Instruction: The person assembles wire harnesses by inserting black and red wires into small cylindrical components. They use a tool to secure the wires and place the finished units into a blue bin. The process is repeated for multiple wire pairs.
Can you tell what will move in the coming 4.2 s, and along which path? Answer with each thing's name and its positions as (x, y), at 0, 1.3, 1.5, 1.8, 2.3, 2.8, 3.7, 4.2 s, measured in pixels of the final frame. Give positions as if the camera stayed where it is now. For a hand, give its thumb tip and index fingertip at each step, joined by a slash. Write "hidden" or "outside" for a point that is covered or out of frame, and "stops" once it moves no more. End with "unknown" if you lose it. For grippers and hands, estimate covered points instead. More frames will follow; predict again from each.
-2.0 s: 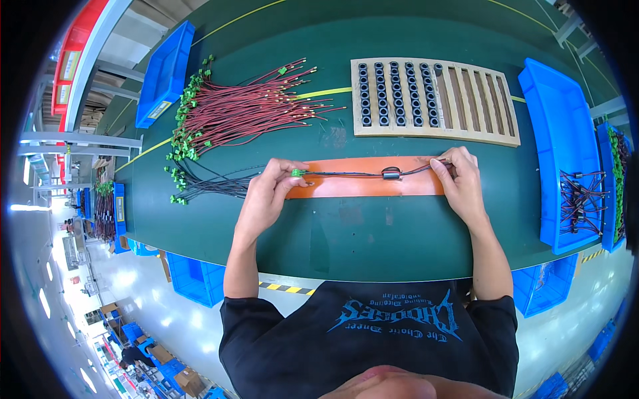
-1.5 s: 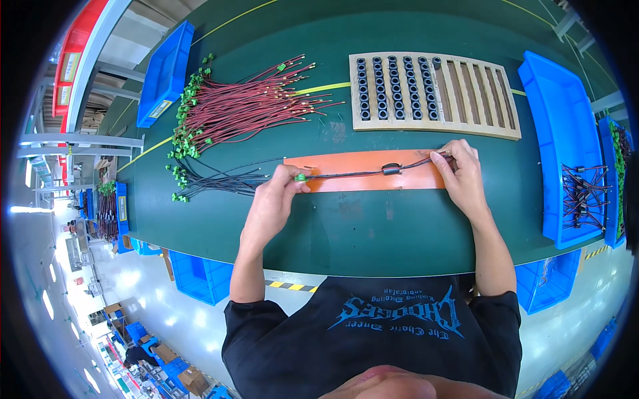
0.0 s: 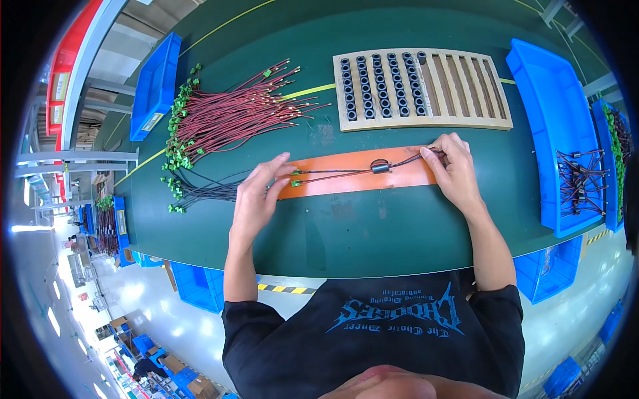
left hand: (286, 180)/(288, 156) (382, 177)/(386, 162) (406, 155)/(406, 149) (418, 169)/(412, 170) (422, 169)/(416, 167) (382, 174)/(387, 162) (386, 163)/(387, 153) (412, 172)/(401, 175)
right hand: (424, 151)/(433, 154) (424, 151)/(433, 156) (425, 152)/(433, 157) (424, 157)/(434, 164) (430, 156)/(442, 165) (426, 149)/(437, 157) (426, 147)/(436, 156) (426, 162)/(439, 169)

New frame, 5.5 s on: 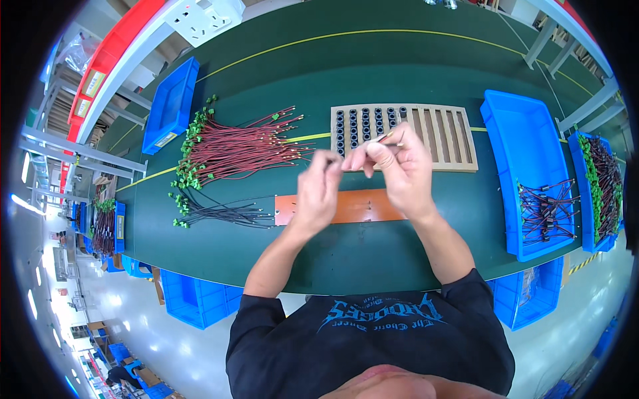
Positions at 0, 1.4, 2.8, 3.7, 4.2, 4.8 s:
red and black wire harness with ferrite core: (341, 163) (368, 196) (548, 190) hidden hidden hidden
dark cylindrical ferrite core: (403, 112) (403, 112) (403, 112) (410, 112) (418, 106) (416, 106)
red wire with green connector: hidden hidden hidden (235, 132) (219, 118) (215, 118)
left hand: (346, 170)/(343, 166) (366, 204)/(378, 195) (373, 235)/(375, 221) (236, 139)/(236, 135) (200, 134)/(202, 128) (200, 129)/(201, 126)
right hand: (376, 138)/(381, 144) (375, 134)/(366, 150) (541, 160)/(544, 163) (409, 114)/(413, 108) (420, 106)/(421, 100) (416, 108)/(418, 104)

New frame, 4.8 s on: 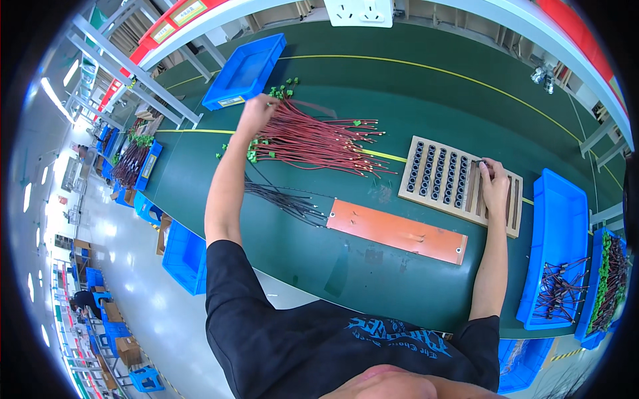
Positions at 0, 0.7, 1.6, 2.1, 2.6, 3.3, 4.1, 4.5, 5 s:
dark cylindrical ferrite core: (482, 163) (481, 163) (482, 163) (488, 163) (465, 216) (466, 240) (447, 243) (454, 242) (447, 243)
red wire with green connector: (292, 102) (191, 89) (266, 168) (165, 134) (346, 225) (371, 248) (376, 262) (376, 254) (375, 252)
black wire with green connector: hidden hidden (275, 189) (184, 146) (346, 227) (387, 250) (385, 264) (385, 257) (383, 255)
left hand: (273, 107)/(274, 104) (169, 80)/(176, 72) (267, 187)/(272, 183) (173, 141)/(174, 136) (350, 226)/(355, 220) (381, 256)/(386, 250) (407, 272)/(415, 266) (410, 260)/(413, 259) (407, 256)/(407, 258)
right hand: (481, 164)/(483, 160) (481, 164)/(483, 159) (481, 164)/(484, 159) (490, 163)/(490, 156) (481, 210)/(465, 207) (478, 240)/(466, 232) (452, 242)/(443, 236) (461, 243)/(454, 233) (452, 244)/(446, 231)

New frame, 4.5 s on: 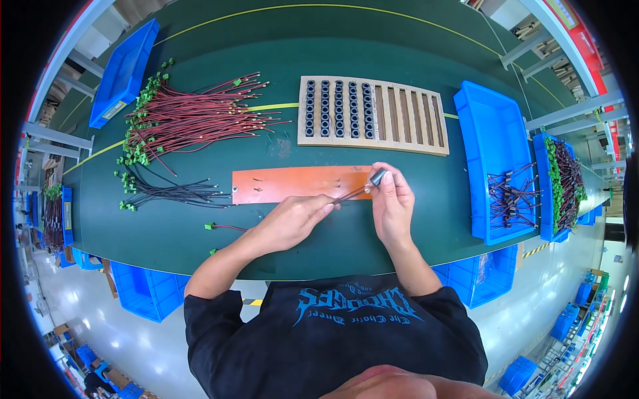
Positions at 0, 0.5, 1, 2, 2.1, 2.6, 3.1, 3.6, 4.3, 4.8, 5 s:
dark cylindrical ferrite core: (377, 178) (369, 180) (343, 195) (320, 203) (319, 190) (300, 184) stops
red wire with green connector: (295, 214) (292, 213) (295, 215) (342, 198) (341, 186) (323, 178) (329, 177) (330, 175) (329, 180) (331, 179) (317, 175)
black wire with green connector: (305, 214) (302, 213) (302, 213) (344, 198) (360, 183) (323, 176) (333, 169) (328, 172) (321, 178) (313, 168) (323, 151)
left hand: (333, 210)/(337, 207) (329, 206)/(330, 208) (333, 201)/(337, 192) (283, 214)/(289, 205) (269, 206)/(275, 196) (249, 188)/(253, 178) (253, 187)/(253, 175) (251, 195)/(249, 178) (252, 194)/(253, 176) (280, 216)/(289, 199) (282, 189)/(301, 167)
right hand: (386, 176)/(374, 168) (376, 180)/(365, 167) (354, 194)/(342, 179) (325, 205)/(311, 194) (322, 192)/(309, 181) (304, 184)/(293, 174) (301, 181)/(292, 178) (303, 179)/(293, 178) (300, 182)/(289, 179) (296, 181)/(293, 188) (295, 181)/(297, 185)

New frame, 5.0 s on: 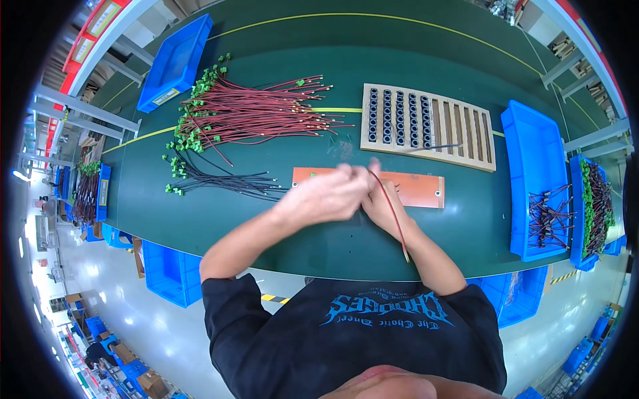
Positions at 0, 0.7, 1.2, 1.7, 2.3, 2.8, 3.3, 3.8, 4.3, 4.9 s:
dark cylindrical ferrite core: (355, 186) (359, 183) (359, 182) (382, 177) (392, 178) (395, 181) (390, 181) (392, 185) (389, 185) (397, 185)
red wire with green connector: (377, 180) (367, 159) (358, 161) (386, 164) (389, 181) (395, 183) (392, 175) (382, 186) (378, 187) (390, 187)
black wire with green connector: (384, 157) (368, 162) (360, 163) (387, 166) (392, 182) (397, 183) (393, 177) (384, 186) (380, 188) (390, 190)
left hand: (344, 189)/(365, 169) (353, 162)/(356, 155) (356, 164)/(358, 157) (369, 175)/(367, 167) (378, 187)/(378, 185) (385, 189)/(379, 187) (384, 186)/(377, 182) (385, 191)/(383, 185) (379, 190)/(377, 185) (391, 182)/(395, 175)
right hand: (354, 183)/(355, 187) (358, 180)/(353, 183) (376, 188)/(374, 176) (396, 175)/(399, 171) (400, 175)/(400, 176) (397, 180)/(405, 175) (403, 185)/(399, 176) (434, 176)/(432, 169) (403, 329)/(385, 321) (409, 180)/(403, 177)

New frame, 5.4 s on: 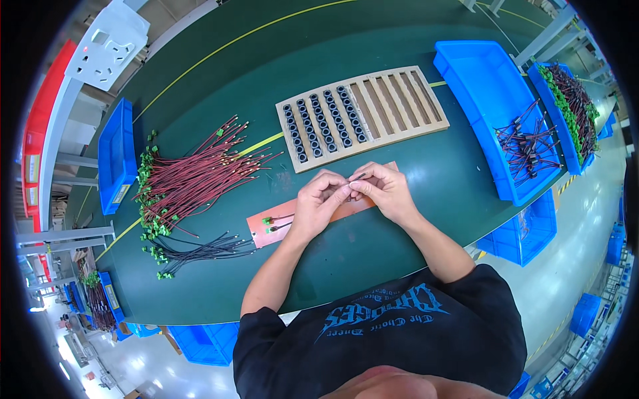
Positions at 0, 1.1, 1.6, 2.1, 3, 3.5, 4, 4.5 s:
dark cylindrical ferrite core: (350, 190) hidden (340, 203) (335, 205) (335, 203) stops
red wire with green connector: (346, 186) (281, 217) (335, 204) (332, 202) (333, 201) (332, 200) (336, 199) (335, 196)
black wire with green connector: (348, 189) (281, 226) (337, 207) (334, 209) (334, 206) stops
left hand: (346, 188)/(346, 185) (343, 187)/(345, 183) (337, 212)/(336, 196) (338, 211)/(335, 200) (336, 209)/(332, 200) (338, 207)/(333, 199) (341, 206)/(335, 199) (351, 186)/(348, 175)
right hand: (354, 183)/(353, 183) (353, 182)/(353, 184) (355, 190)/(362, 192) (364, 186)/(372, 187) (375, 177)/(382, 180) (371, 181)/(378, 182) (375, 179)/(380, 180) (375, 175)/(381, 176)

